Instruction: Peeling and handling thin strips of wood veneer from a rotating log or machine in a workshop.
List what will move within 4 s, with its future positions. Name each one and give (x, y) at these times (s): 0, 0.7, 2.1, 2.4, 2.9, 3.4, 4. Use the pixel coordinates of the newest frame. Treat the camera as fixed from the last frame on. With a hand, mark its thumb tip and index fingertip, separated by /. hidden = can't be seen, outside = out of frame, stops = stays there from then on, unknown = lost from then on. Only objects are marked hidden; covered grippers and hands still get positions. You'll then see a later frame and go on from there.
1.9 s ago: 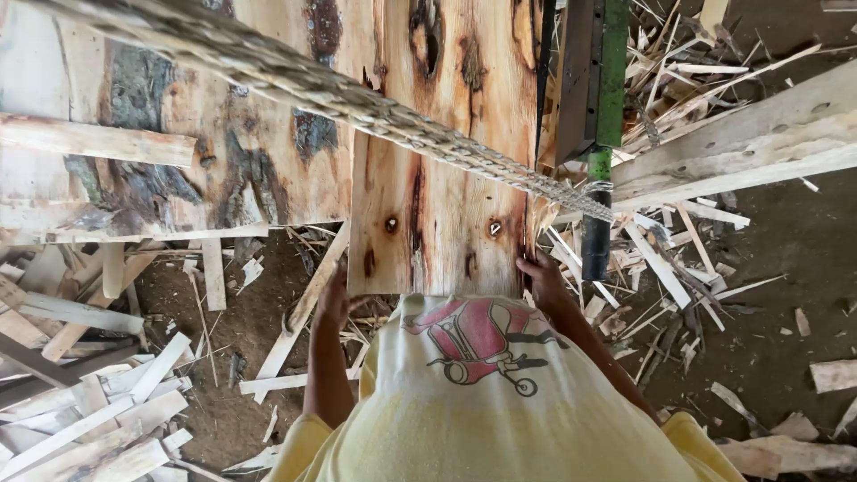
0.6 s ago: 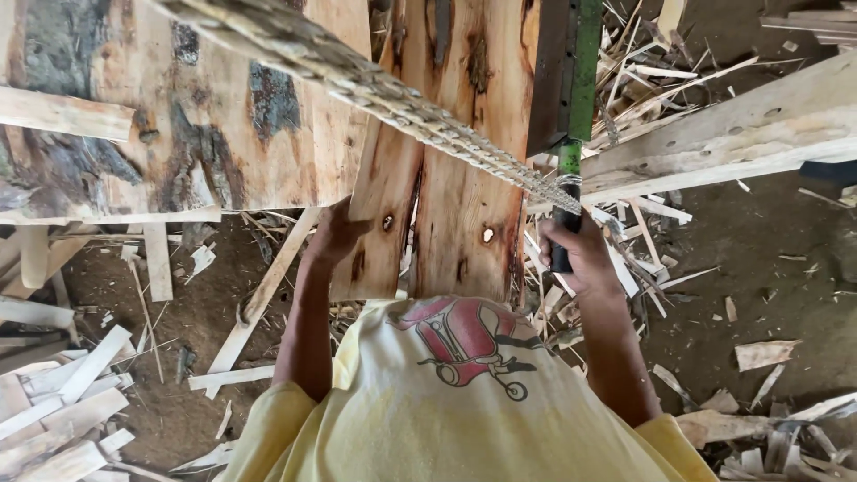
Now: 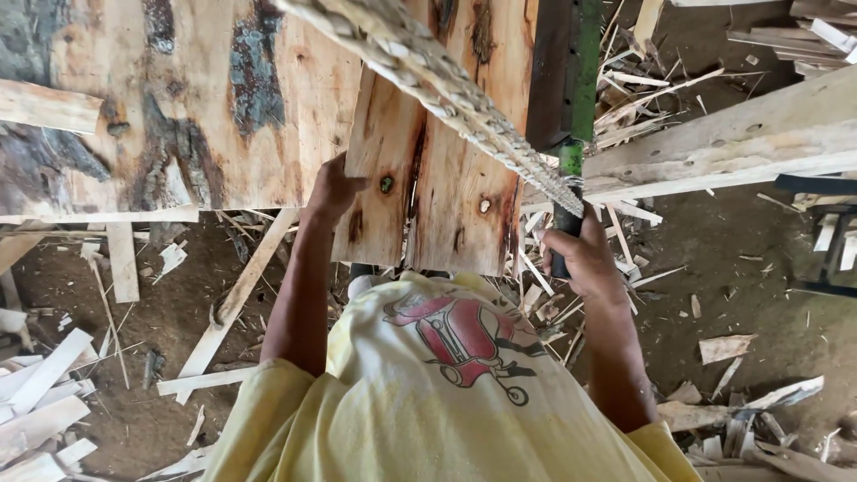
wide knotted veneer sheet: (442, 141) (456, 114) (453, 95) (440, 110) (432, 117) (431, 115) (438, 96)
green cutter blade lever with black handle: (573, 114) (568, 118) (582, 116) (534, 130) (560, 125) (576, 111) (576, 111)
left hand: (368, 183)/(365, 155) (376, 156)/(365, 121) (390, 91)/(388, 67) (388, 89)/(387, 64) (378, 123)/(374, 97) (429, 141)/(414, 104) (468, 173)/(448, 121)
right hand: (542, 232)/(551, 206) (539, 233)/(552, 203) (557, 222)/(564, 202) (505, 220)/(530, 207) (533, 229)/(546, 209) (487, 205)/(494, 198) (495, 222)/(500, 207)

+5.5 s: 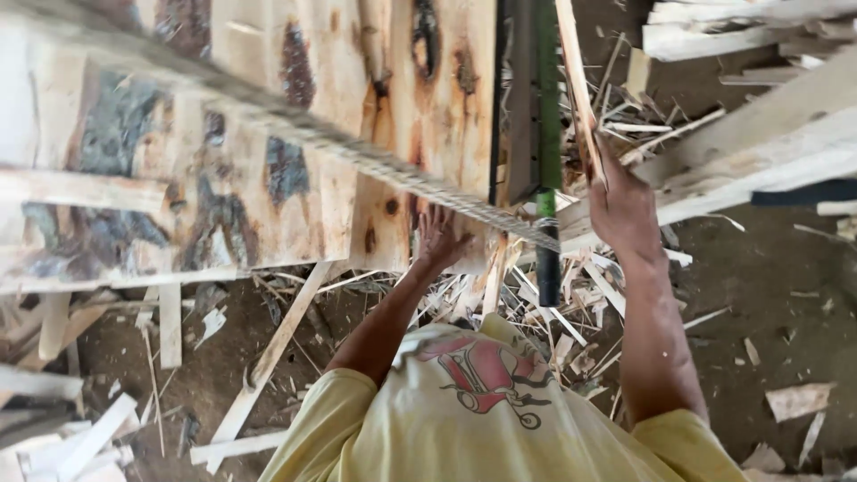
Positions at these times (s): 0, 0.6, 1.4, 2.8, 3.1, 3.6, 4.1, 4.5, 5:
wide knotted veneer sheet: (428, 134) (436, 139) (456, 140) (470, 165) (476, 170) (456, 151) (465, 153) (455, 153) (463, 148)
green cutter blade lever with black handle: (545, 147) (545, 147) (545, 147) (588, 145) (587, 144) (584, 129) (606, 129) (601, 133) (581, 135)
narrow reddish veneer strip: (577, 80) (315, 37) stops
left hand: (474, 238)/(452, 200) (472, 242)/(452, 200) (410, 222)/(375, 190) (408, 246)/(408, 215) (412, 246)/(414, 219) (392, 235)/(391, 215) (404, 237)/(403, 222) (402, 219)/(404, 209) (409, 215)/(414, 207)
right hand: (600, 182)/(604, 132) (501, 135)/(494, 103) (514, 260)/(514, 253) (559, 262)/(568, 238) (557, 264)/(563, 240) (535, 262)/(546, 237) (547, 263)/(568, 230) (546, 264)/(563, 236) (533, 269)/(555, 243)

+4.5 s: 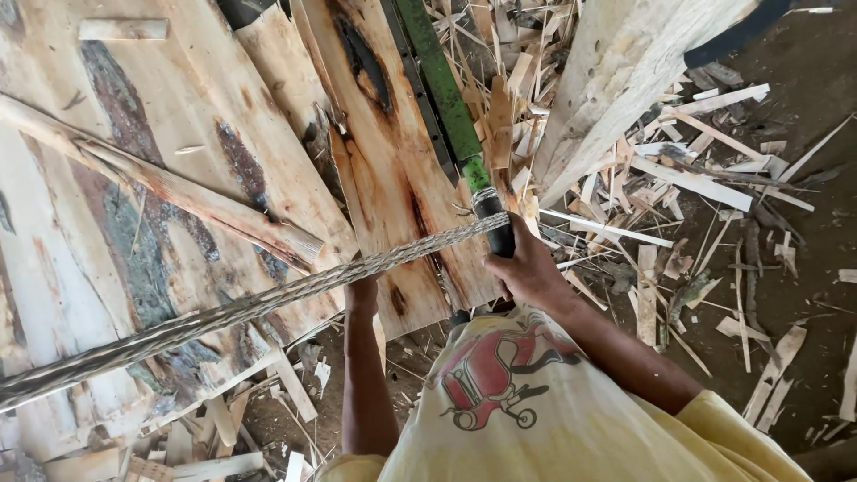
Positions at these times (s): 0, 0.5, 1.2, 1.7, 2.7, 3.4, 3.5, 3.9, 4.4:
wide knotted veneer sheet: (392, 174) (394, 167) (409, 182) (397, 168) (397, 191) (384, 171) (387, 166) (380, 160) (377, 148)
green cutter blade lever with black handle: (455, 120) (454, 120) (458, 144) (453, 145) (443, 169) (421, 117) stops
narrow tan veneer strip with knots: hidden hidden hidden hidden hidden hidden hidden (470, 92) (454, 30)
left hand: (379, 259)/(378, 248) (381, 255)/(384, 243) (393, 222)/(390, 204) (360, 208)/(375, 193) (404, 196)/(372, 185) (435, 204)/(404, 186) (437, 204)/(406, 186) (435, 202)/(404, 186) (440, 206)/(409, 193)
right hand: (488, 261)/(497, 220) (494, 260)/(505, 221) (508, 252)/(516, 223) (513, 246)/(522, 216) (483, 236)/(492, 216) (486, 219)/(482, 213) (482, 216)/(478, 211) (487, 222)/(487, 217) (535, 212)/(534, 205)

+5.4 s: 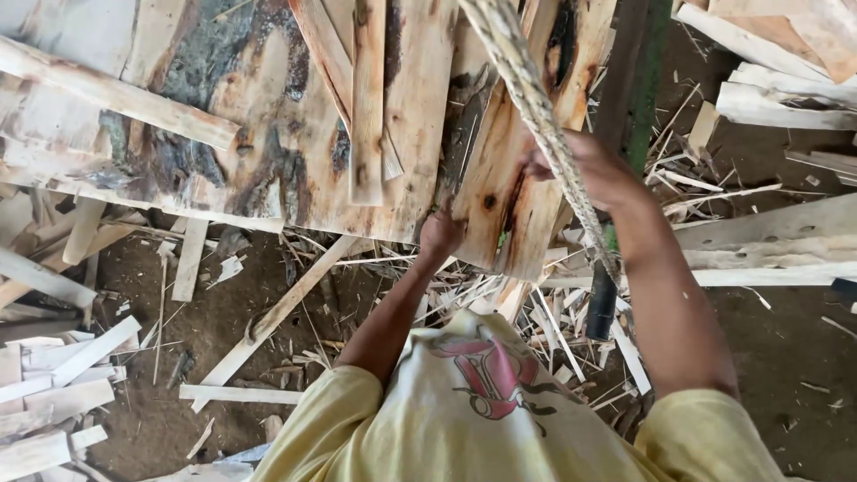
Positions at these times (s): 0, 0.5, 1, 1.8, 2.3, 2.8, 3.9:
wide knotted veneer sheet: (529, 141) (538, 156) (535, 164) (529, 184) (526, 166) (529, 166) (518, 210)
green cutter blade lever with black handle: (629, 154) (629, 154) (632, 190) (626, 196) (623, 180) (629, 185) (588, 224)
left hand: (465, 220)/(446, 193) (468, 219)/(467, 199) (455, 248)/(461, 227) (454, 265)/(460, 258) (456, 257)/(462, 252) (463, 260)/(468, 251) (453, 266)/(454, 271)
right hand: (536, 153)/(524, 145) (626, 293)/(614, 294) (575, 300)/(592, 280) (570, 300)/(587, 276) (557, 290)/(586, 261) (563, 293)/(590, 265) (547, 307)/(574, 292)

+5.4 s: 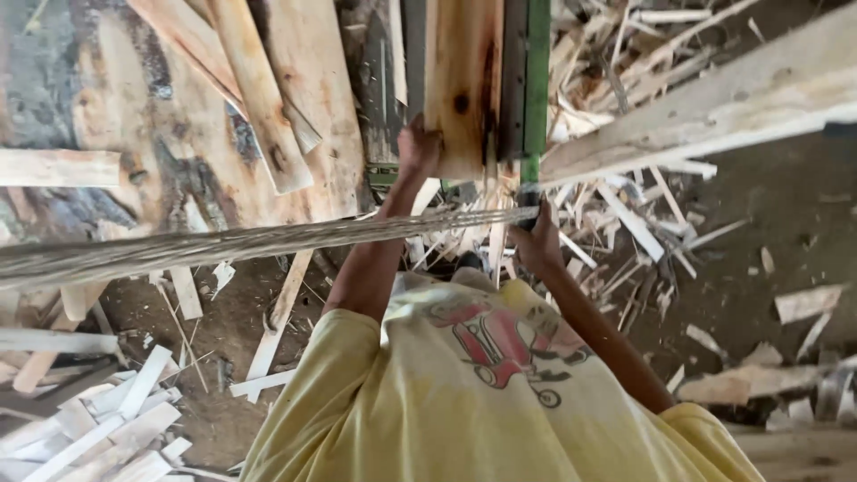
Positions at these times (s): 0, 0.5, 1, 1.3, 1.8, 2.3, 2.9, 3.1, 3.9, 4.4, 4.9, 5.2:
wide knotted veneer sheet: (462, 87) (405, 82) (408, 66) (419, 42) (418, 42) (417, 34) (398, 98) stops
green cutter blade lever with black handle: (532, 114) (520, 74) stops
pale straight veneer strip: hidden hidden hidden hidden (531, 40) outside outside outside (346, 78) (318, 86) (233, 116) (237, 112)
left hand: (435, 132)/(431, 110) (401, 127)/(372, 96) (443, 124)/(413, 96) (451, 126)/(422, 96) (450, 133)/(420, 105) (452, 133)/(424, 105) (472, 79)/(471, 43) (417, 88)/(411, 77) (373, 163)/(372, 156) (353, 174)/(353, 167) (285, 164)/(251, 161) (397, 172)/(379, 160)
right hand: (508, 228)/(531, 201) (536, 197)/(527, 180) (481, 179)/(487, 170) (481, 138)/(485, 129) (512, 121)/(510, 112) (570, 93)/(571, 71) (519, 111)/(516, 88) (488, 130)/(490, 120) (486, 211)/(478, 207) (484, 211)/(476, 208) (472, 211)/(469, 203) (492, 202)/(496, 191)

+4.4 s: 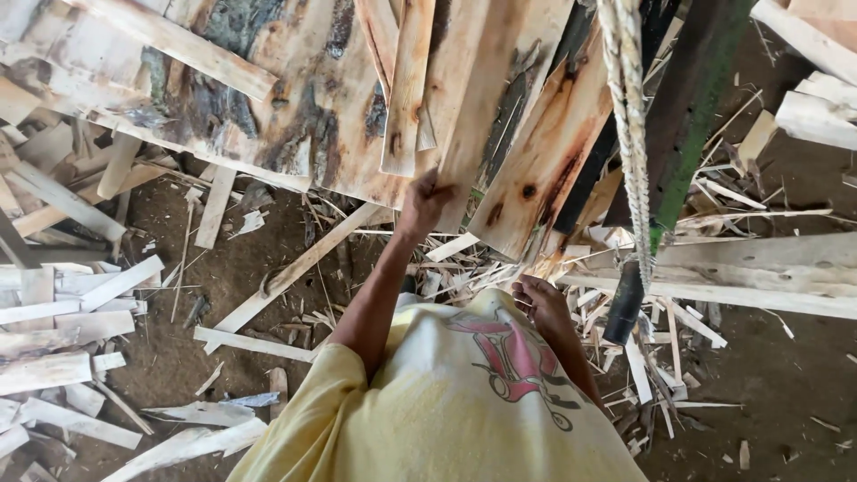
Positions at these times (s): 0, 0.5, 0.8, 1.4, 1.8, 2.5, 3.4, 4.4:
wide knotted veneer sheet: (552, 147) (552, 147) (552, 147) (571, 171) (566, 178) (579, 186) (575, 184) (574, 209)
green cutter blade lever with black handle: (676, 167) (676, 167) (676, 167) (676, 167) (676, 167) (676, 167) (676, 167) (714, 211)
pale straight veneer strip: (475, 107) (395, 86) (409, 94) stops
left hand: (451, 190)/(455, 184) (400, 148)/(380, 129) (477, 210)/(467, 191) (494, 235)/(499, 223) (484, 242)/(488, 233) (485, 247)/(491, 235) (487, 250)/(496, 230) (474, 288)/(482, 281)
right hand: (528, 284)/(520, 278) (523, 278)/(520, 270) (540, 280)/(543, 273) (543, 272)/(542, 265) (535, 272)/(528, 267) (536, 284)/(535, 270) (538, 281)/(534, 270) (620, 293)/(637, 269)

